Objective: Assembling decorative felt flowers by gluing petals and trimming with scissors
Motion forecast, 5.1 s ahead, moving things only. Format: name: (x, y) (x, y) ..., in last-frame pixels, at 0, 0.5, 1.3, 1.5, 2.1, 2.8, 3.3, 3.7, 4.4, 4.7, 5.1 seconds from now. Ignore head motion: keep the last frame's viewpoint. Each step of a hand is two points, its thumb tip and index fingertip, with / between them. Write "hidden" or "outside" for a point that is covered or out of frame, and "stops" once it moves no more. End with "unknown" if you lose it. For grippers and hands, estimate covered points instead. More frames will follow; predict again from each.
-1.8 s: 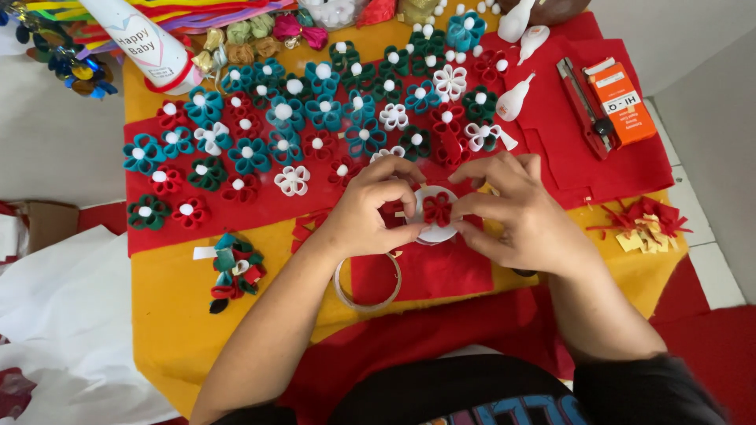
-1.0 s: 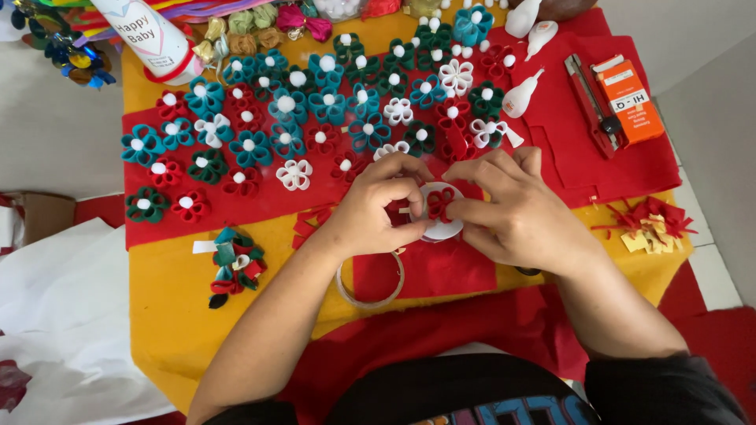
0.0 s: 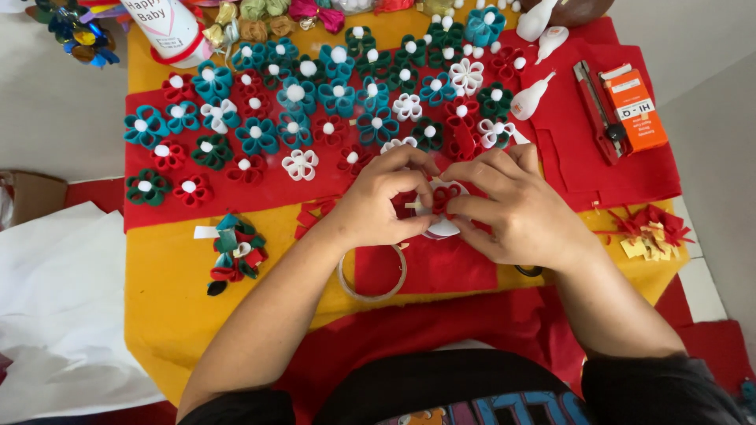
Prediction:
left hand: (438, 217)/(427, 208) (436, 218)/(423, 208) (434, 219)/(424, 210) (433, 219)/(415, 208) (442, 218)/(424, 204) (445, 223)/(433, 204) (436, 213)/(426, 204) (434, 210)/(425, 196) (439, 200)/(435, 190) (438, 198)/(437, 190) (440, 204)/(430, 202)
right hand: (451, 214)/(457, 212) (464, 221)/(470, 203) (446, 226)/(455, 178) (449, 222)/(453, 173) (468, 215)/(474, 207) (479, 208)/(481, 191) (459, 211)/(466, 185) (463, 220)/(465, 171) (452, 219)/(460, 154) (445, 223)/(442, 168) (496, 210)/(567, 171)

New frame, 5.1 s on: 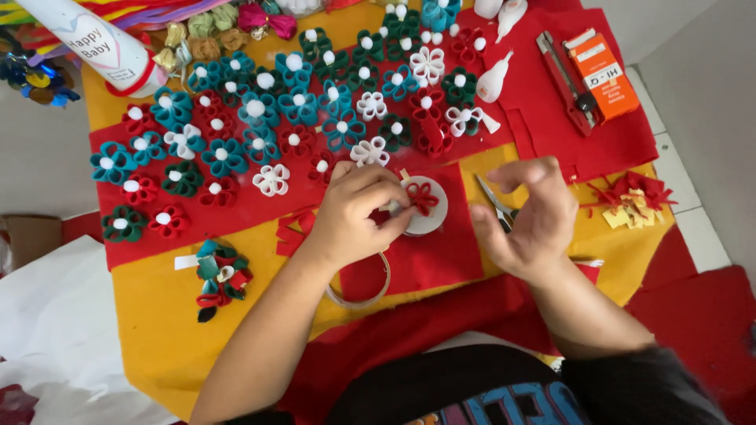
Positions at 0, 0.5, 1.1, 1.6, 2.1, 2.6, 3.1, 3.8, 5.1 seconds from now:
left hand: (415, 206)/(403, 206) (413, 208)/(414, 204) (403, 207)/(405, 197) (414, 215)/(412, 208) (419, 207)/(410, 209) (408, 210)/(390, 202) (407, 216)/(393, 209) (404, 218)/(393, 210) (421, 224)/(413, 186)
right hand: (470, 206)/(533, 162) (432, 219)/(427, 211) (440, 202)/(436, 203) (438, 206)/(441, 201) (441, 200)/(442, 203) (476, 188)/(477, 185) (445, 204)/(446, 172) (440, 204)/(435, 163) (439, 214)/(427, 165)

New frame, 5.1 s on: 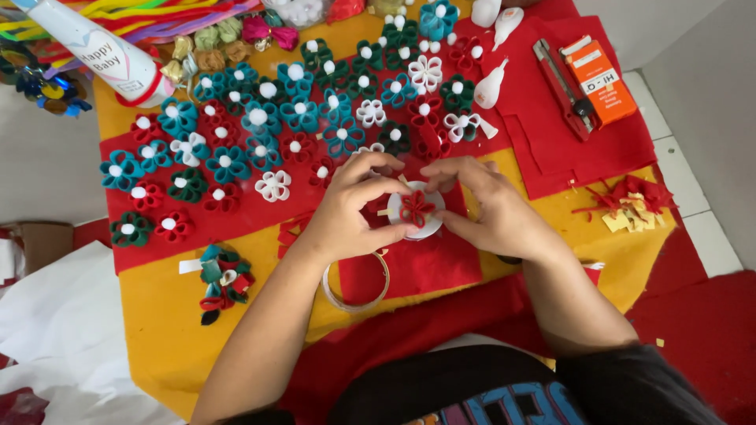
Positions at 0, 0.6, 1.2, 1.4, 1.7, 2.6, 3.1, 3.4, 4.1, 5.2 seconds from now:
left hand: (420, 228)/(412, 192) (416, 218)/(404, 191) (418, 222)/(406, 197) (417, 231)/(405, 194) (414, 219)/(404, 203) (409, 217)/(407, 201) (411, 210)/(407, 202) (408, 208)/(404, 202) (408, 215)/(403, 205) (425, 238)/(408, 193)
right hand: (437, 218)/(425, 171) (425, 230)/(422, 175) (427, 231)/(426, 175) (561, 162)/(699, 105) (429, 243)/(421, 161) (421, 235)/(405, 162) (414, 233)/(398, 165) (413, 230)/(399, 162) (413, 231)/(404, 164) (428, 234)/(424, 165)

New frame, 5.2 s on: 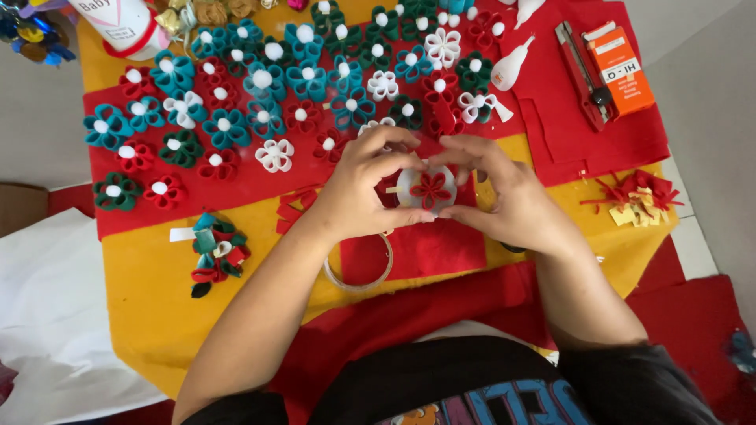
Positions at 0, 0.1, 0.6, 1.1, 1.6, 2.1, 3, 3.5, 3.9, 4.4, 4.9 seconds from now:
left hand: (438, 216)/(424, 168) (437, 213)/(422, 168) (431, 206)/(420, 169) (433, 204)/(423, 169) (431, 201)/(426, 172) (432, 205)/(425, 172) (430, 207)/(425, 174) (426, 209)/(415, 172) (427, 204)/(415, 175) (415, 194)/(399, 181) (422, 190)/(411, 184)
right hand: (439, 213)/(443, 139) (438, 212)/(443, 143) (445, 198)/(446, 142) (449, 201)/(459, 145) (447, 201)/(457, 147) (449, 204)/(453, 144) (444, 198)/(448, 137) (446, 203)/(461, 144) (441, 200)/(452, 150) (448, 198)/(468, 144) (442, 198)/(455, 145)

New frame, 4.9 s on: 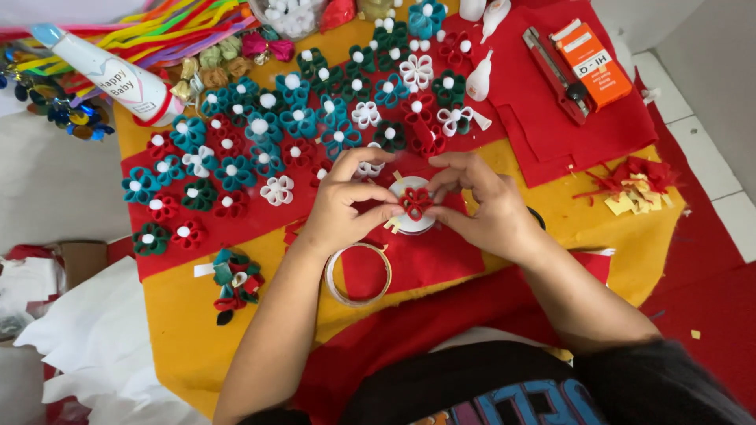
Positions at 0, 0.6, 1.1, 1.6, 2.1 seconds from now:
left hand: (408, 206)/(397, 201) (423, 225)/(391, 202) (419, 218)/(392, 206) (417, 218)/(394, 205) (416, 234)/(384, 210)
right hand: (429, 211)/(431, 161) (434, 206)/(433, 154) (429, 215)/(422, 159) (423, 217)/(403, 163) (419, 225)/(400, 162)

